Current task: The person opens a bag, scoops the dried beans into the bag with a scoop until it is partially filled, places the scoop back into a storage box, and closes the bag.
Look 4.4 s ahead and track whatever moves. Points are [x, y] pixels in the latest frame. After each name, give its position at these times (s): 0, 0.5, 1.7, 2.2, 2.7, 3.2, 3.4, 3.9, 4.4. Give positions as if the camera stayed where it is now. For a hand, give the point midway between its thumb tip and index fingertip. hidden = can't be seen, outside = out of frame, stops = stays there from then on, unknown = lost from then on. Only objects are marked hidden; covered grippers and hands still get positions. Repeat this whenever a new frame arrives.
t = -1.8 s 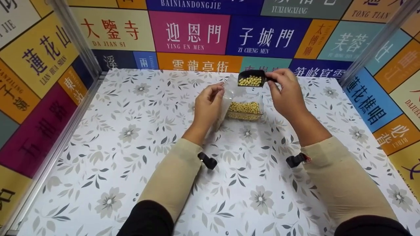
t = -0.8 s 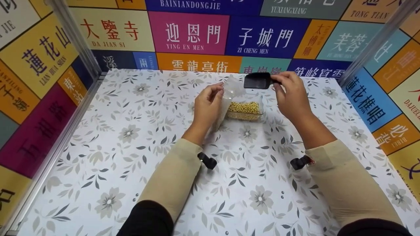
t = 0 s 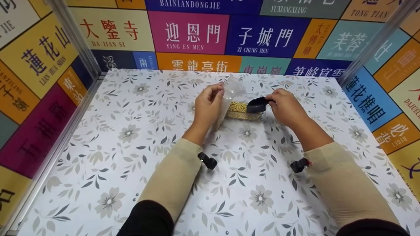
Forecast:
black plastic scoop: [258, 105] [255, 105] [242, 106] [242, 106] [246, 102] [252, 94] [256, 86] [253, 77] [249, 78]
right hand: [271, 98] [267, 98] [254, 102] [255, 102] [261, 98] [268, 91] [273, 83] [272, 73] [265, 73]

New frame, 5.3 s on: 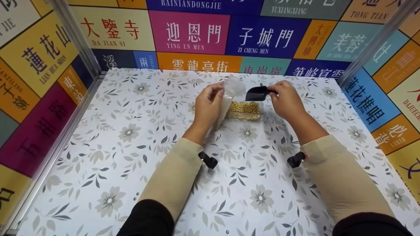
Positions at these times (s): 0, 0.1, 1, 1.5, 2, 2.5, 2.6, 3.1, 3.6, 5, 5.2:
black plastic scoop: [258, 93] [256, 96] [255, 100] [244, 101] [241, 101] [242, 101] [242, 101] [249, 96] [255, 84] [252, 80] [258, 80]
right hand: [273, 87] [271, 89] [266, 93] [256, 95] [254, 97] [255, 97] [256, 97] [265, 93] [273, 82] [269, 75] [275, 76]

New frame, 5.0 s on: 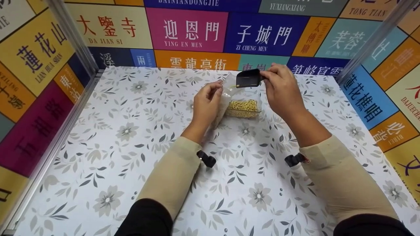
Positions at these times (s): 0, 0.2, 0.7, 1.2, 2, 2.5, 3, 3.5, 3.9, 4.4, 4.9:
black plastic scoop: [250, 78] [256, 78] [255, 98] [249, 104] [238, 104] [241, 100] [252, 89] [250, 75] [247, 77] [256, 77] [248, 94]
right hand: [267, 72] [274, 74] [270, 92] [260, 96] [252, 99] [257, 97] [269, 86] [270, 72] [265, 71] [275, 73] [265, 90]

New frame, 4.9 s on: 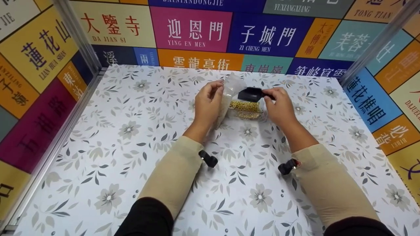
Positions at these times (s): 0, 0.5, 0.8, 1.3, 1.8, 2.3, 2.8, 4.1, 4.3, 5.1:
black plastic scoop: [252, 94] [241, 105] [241, 105] [251, 122] stops
clear zip bag: [226, 100] [226, 99] [227, 99] [227, 110] [223, 124] [219, 121] [224, 127] stops
left hand: [227, 84] [227, 83] [227, 84] [228, 93] [227, 104] [213, 95] [218, 103] stops
right hand: [268, 91] [255, 101] [252, 95] [238, 98] [236, 102] [236, 105] [247, 102] stops

